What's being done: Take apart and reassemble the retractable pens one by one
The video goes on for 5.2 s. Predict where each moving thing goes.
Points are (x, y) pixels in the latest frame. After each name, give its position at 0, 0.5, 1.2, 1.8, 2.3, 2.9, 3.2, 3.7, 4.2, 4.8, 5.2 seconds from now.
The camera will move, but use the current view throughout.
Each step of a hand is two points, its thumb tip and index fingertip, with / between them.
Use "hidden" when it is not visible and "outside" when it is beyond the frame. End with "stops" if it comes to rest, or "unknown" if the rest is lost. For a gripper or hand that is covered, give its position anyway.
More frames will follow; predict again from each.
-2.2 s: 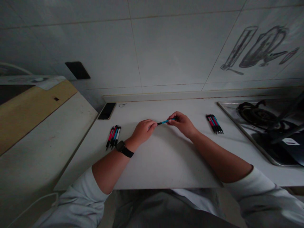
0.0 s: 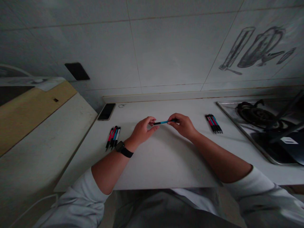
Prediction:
blue retractable pen: (164, 122) (164, 122) (164, 123) (168, 117) (202, 109) (209, 122) stops
left hand: (157, 126)/(156, 122) (156, 124)/(156, 125) (156, 125)/(155, 126) (157, 129)/(155, 129) (156, 128)/(156, 129) (156, 128)/(157, 129) (156, 129)/(157, 129) (156, 130)/(158, 130) stops
right hand: (168, 122)/(168, 122) (168, 122)/(168, 122) (168, 123)/(169, 122) (172, 117)/(173, 115) (198, 101)/(198, 101) (204, 113)/(204, 112) (204, 114)/(203, 113) (203, 115)/(203, 114) (203, 116)/(203, 115) (207, 105)/(207, 104) (198, 104)/(196, 102)

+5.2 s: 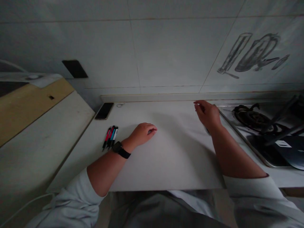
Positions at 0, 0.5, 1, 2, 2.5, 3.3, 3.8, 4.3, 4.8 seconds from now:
white pen barrel with black clicker: (115, 133) (115, 133) (115, 133) (162, 130) (162, 128) (163, 126) (162, 127) (161, 128) (163, 129)
black pen grip section: (113, 143) hidden hidden (152, 131) (152, 127) (151, 126) (151, 126) stops
left hand: (156, 131)/(157, 132) (128, 122)/(127, 123) (116, 133)/(113, 131) (156, 133)/(156, 131) (153, 128)/(153, 128) (153, 127)/(153, 126) (154, 129)/(153, 127) stops
right hand: (196, 106)/(194, 103) (170, 130)/(168, 131) (170, 130)/(168, 130) (165, 131)/(164, 132) (165, 129)/(165, 131) (166, 127)/(165, 127) (165, 129)/(164, 130) (164, 129)/(165, 133) (164, 130)/(164, 130)

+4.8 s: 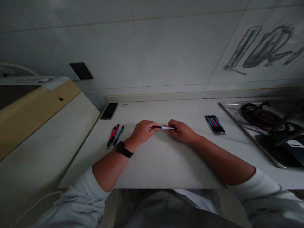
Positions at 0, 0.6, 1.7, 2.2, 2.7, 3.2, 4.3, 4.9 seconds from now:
white pen barrel with black clicker: (168, 128) (166, 128) (176, 123) (182, 122) (185, 120) (186, 124) (180, 121) (179, 121)
right hand: (168, 130)/(169, 130) (168, 129)/(169, 133) (175, 124)/(174, 125) (181, 123)/(180, 123) (184, 121)/(183, 121) (188, 124)/(182, 125) (181, 127)/(178, 121) (171, 129)/(169, 129)

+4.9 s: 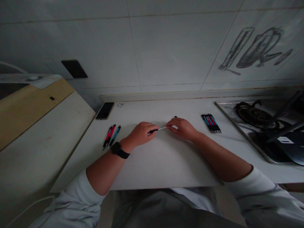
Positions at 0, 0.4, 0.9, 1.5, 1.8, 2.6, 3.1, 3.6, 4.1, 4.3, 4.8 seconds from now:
black pen grip section: (153, 130) (152, 126) (150, 127) (149, 127) (149, 128) (147, 125) (146, 124) (146, 123) (147, 125) (150, 126) (158, 123)
thin white ink refill: (161, 129) (164, 124) (164, 123) (169, 117) (167, 123) (166, 127) (166, 127) (166, 127) (166, 127) hidden hidden
small pen spring: hidden hidden hidden hidden hidden hidden (151, 122) (159, 123) stops
left hand: (155, 132)/(159, 130) (153, 128)/(156, 127) (153, 128)/(155, 127) (152, 128)/(153, 129) (153, 129)/(154, 129) (151, 126)/(151, 126) (149, 124)/(150, 125) (151, 124)/(148, 120) (152, 127)/(150, 121) (153, 128)/(153, 122) (153, 125)/(153, 125)
right hand: (168, 128)/(166, 128) (172, 124)/(170, 125) (172, 122)/(172, 123) (177, 110)/(178, 112) (168, 114)/(170, 116) (152, 123)/(154, 125) (150, 124)/(152, 124) (163, 121)/(160, 123) (158, 119)/(157, 121) (153, 123)/(155, 126) (162, 122)/(163, 127)

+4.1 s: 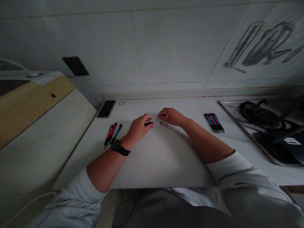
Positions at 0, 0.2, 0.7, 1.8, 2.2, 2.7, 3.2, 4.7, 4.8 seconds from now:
black pen grip section: (149, 124) (151, 125) (159, 122) (157, 121) (159, 121) (157, 122) (152, 125) stops
left hand: (154, 126)/(151, 120) (155, 127)/(154, 121) (155, 124)/(155, 123) (152, 120)/(150, 126) (151, 119)/(149, 127) (143, 124)/(142, 126) (146, 122)/(143, 127) (154, 125)/(145, 131) (156, 130)/(147, 134)
right hand: (160, 118)/(159, 119) (155, 122)/(157, 125) (164, 120)/(165, 126) (159, 123)/(160, 125) (162, 122)/(161, 120) (161, 121)/(157, 120) (154, 123)/(151, 120) (172, 117)/(171, 118) (171, 123)/(170, 126)

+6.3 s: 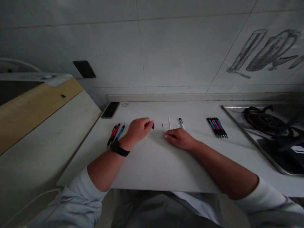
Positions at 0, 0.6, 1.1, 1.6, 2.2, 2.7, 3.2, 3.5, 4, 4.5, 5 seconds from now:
black pen grip section: (153, 125) (153, 126) (169, 118) (166, 125) (164, 127) (164, 127) (163, 127) (163, 127) (164, 128) (163, 128) (157, 124)
silver pen tip cone: hidden hidden (152, 121) (159, 125) (159, 127) (158, 127) (158, 126) (157, 126) (158, 127) (157, 128) (152, 125)
left hand: (154, 123)/(148, 129) (146, 125)/(148, 126) (151, 122)/(152, 122) (158, 127)/(158, 126) (159, 128)/(158, 128) (158, 128)/(158, 127) (157, 127)/(158, 127) (157, 128)/(158, 127) (158, 128)/(158, 128) (160, 132)/(161, 127) (155, 126)/(155, 125)
right hand: (165, 137)/(168, 142) (156, 125)/(151, 126) (169, 120)/(167, 118) (169, 127)/(165, 125) (167, 129)/(165, 127) (166, 129)/(165, 128) (167, 130)/(165, 126) (166, 130)/(165, 127) (166, 129)/(165, 128) (165, 129)/(165, 130) (166, 126)/(162, 124)

